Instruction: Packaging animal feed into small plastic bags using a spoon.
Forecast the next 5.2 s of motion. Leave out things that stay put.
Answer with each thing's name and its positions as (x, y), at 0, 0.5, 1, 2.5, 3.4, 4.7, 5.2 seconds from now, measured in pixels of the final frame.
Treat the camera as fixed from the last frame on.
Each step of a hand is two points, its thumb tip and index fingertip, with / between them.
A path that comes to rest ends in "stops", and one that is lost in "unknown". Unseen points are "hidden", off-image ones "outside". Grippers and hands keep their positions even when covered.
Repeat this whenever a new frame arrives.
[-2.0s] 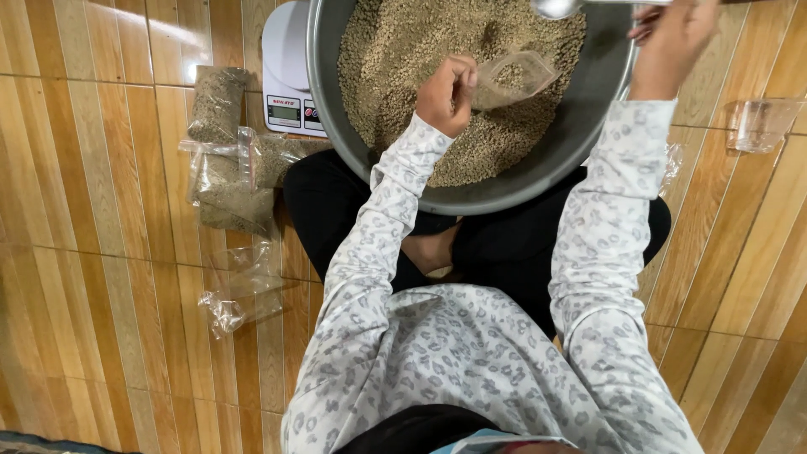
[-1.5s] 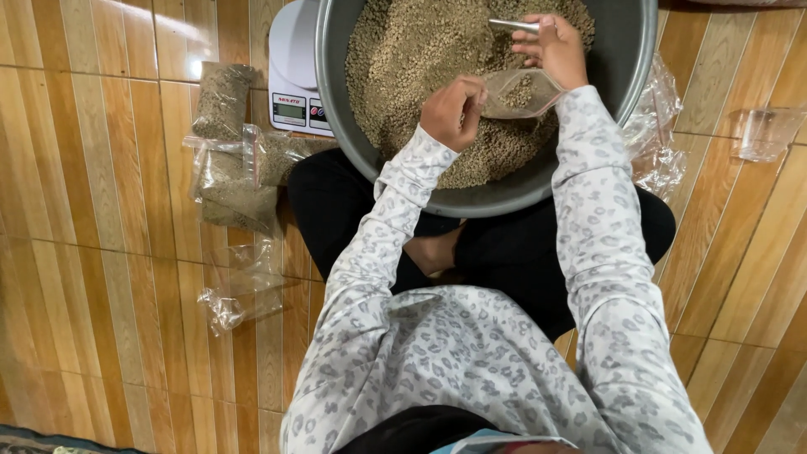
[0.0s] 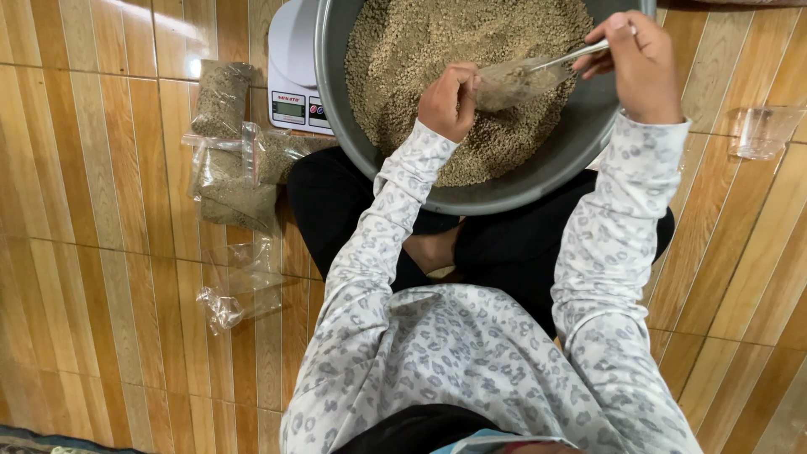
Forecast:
metal spoon: (565, 58) (523, 66) (530, 69) (492, 21) (603, 44) (579, 43) outside
left hand: (470, 85)/(470, 87) (480, 84)/(478, 65) (481, 79)/(480, 68) (479, 81)/(485, 68) (479, 75)/(479, 66) stops
right hand: (615, 19)/(594, 35) (543, 35)/(535, 49) (555, 40)/(544, 52) (543, 19)/(524, 13) (690, 2)/(654, 19) (630, 9)/(604, 22) outside

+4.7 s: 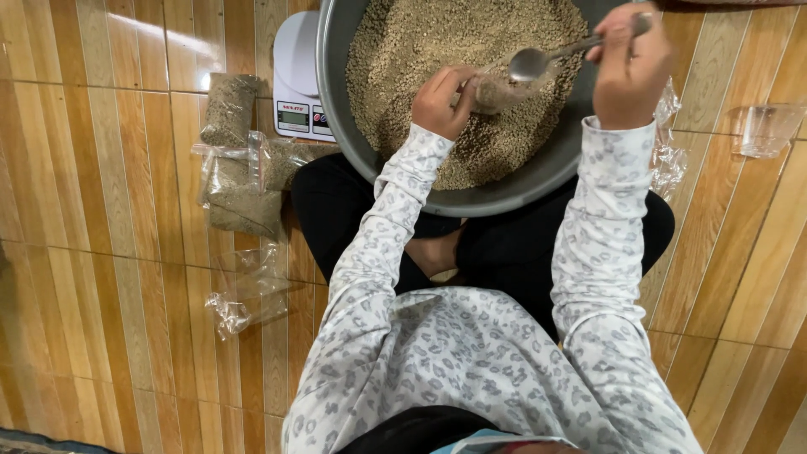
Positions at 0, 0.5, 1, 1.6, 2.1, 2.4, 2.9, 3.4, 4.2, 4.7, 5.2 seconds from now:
metal spoon: (575, 47) outside (529, 22) (539, 8) (602, 47) (540, 57) (554, 61) (590, 27) (512, 24) (554, 11) (585, 54)
right hand: (623, 13)/(599, 26) outside (554, 21)/(544, 13) outside outside/(651, 21) (565, 24)/(554, 39) (573, 28)/(563, 50) outside/(624, 3) (555, 22)/(533, 18) outside/(600, 1) outside/(633, 28)

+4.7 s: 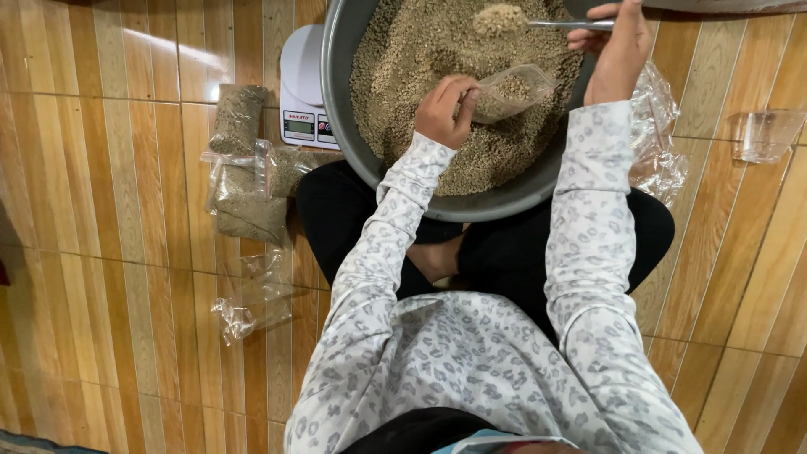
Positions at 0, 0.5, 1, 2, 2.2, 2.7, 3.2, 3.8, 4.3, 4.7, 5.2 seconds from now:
metal spoon: (552, 23) (583, 63) (563, 78) (475, 41) (465, 44) (518, 31) (602, 55) (512, 80) (616, 57) (539, 36) (489, 43)
small clear plastic bag: (512, 95) (510, 93) (510, 95) (508, 101) (508, 100) (513, 96) (504, 97) (495, 103) (503, 100) stops
right hand: outside/(596, 12) (672, 6)/(629, 38) (599, 24)/(588, 60) (509, 37)/(491, 37) (514, 33)/(490, 38) (594, 3)/(563, 15) (712, 12)/(675, 18) (528, 43)/(525, 66) (692, 36)/(654, 39) (572, 23)/(558, 25) (513, 41)/(498, 34)

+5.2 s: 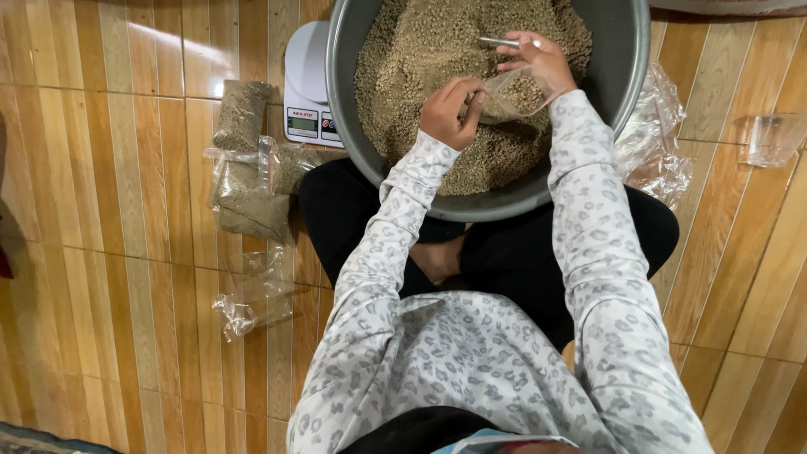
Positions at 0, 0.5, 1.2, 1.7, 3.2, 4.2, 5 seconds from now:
metal spoon: (494, 40) (526, 13) (601, 41) (597, 53) (541, 22) (583, 1) (605, 43)
small clear plastic bag: (514, 96) (518, 91) (510, 69) (511, 76) (518, 73) (511, 70) (504, 74)
left hand: (484, 94)/(483, 86) (481, 91)/(484, 85) (474, 64)/(477, 62) (474, 65)/(474, 62) (483, 74)/(484, 73) (475, 68)/(474, 60) (467, 65)/(464, 58)
right hand: (519, 38)/(504, 32) (591, 1)/(558, 3) (692, 26)/(649, 36) (691, 29)/(647, 42) (578, 18)/(560, 20) outside (684, 16)/(649, 24)

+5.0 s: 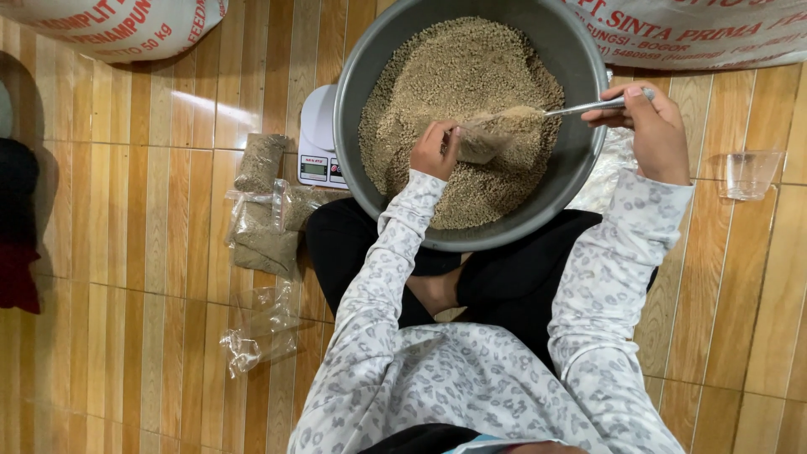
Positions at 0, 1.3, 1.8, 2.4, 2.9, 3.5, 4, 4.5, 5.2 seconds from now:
metal spoon: (571, 110) (622, 94) (548, 101) (550, 99) (543, 94) (526, 76) (561, 103) (504, 115) (588, 78)
right hand: (635, 89)/(607, 94) (677, 69)/(657, 77) (566, 90)/(555, 92) (568, 90)/(556, 92) (570, 90)/(554, 83) (585, 68)/(563, 69) (621, 77)/(603, 79) (521, 95)/(513, 106) (655, 69)/(616, 75)

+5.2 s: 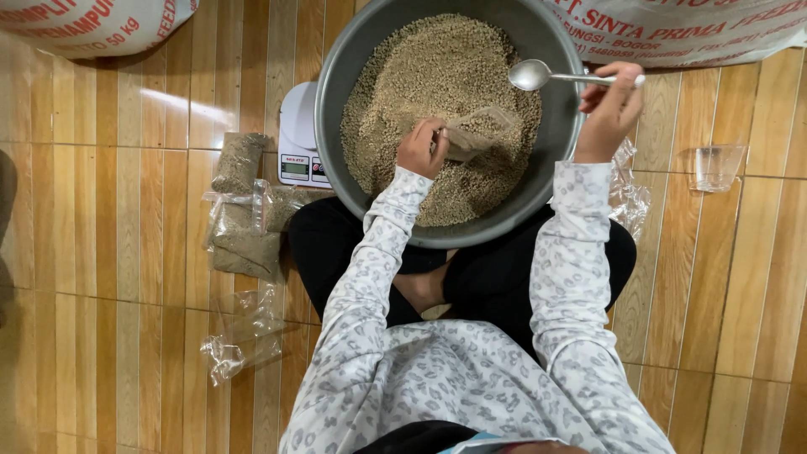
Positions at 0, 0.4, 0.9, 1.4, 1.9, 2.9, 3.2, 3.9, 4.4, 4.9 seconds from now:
metal spoon: (570, 77) (488, 95) (505, 87) (555, 105) (498, 123) (497, 172) (465, 176) (466, 194) (546, 144) (539, 122)
right hand: (634, 69)/(596, 74) (505, 91)/(488, 88) (566, 67)/(534, 79) (635, 65)/(595, 86) (511, 101)/(503, 116) (507, 156)/(504, 163) (469, 173)/(470, 183) (479, 166)/(473, 180) (613, 106)/(589, 124) (594, 99)/(573, 110)

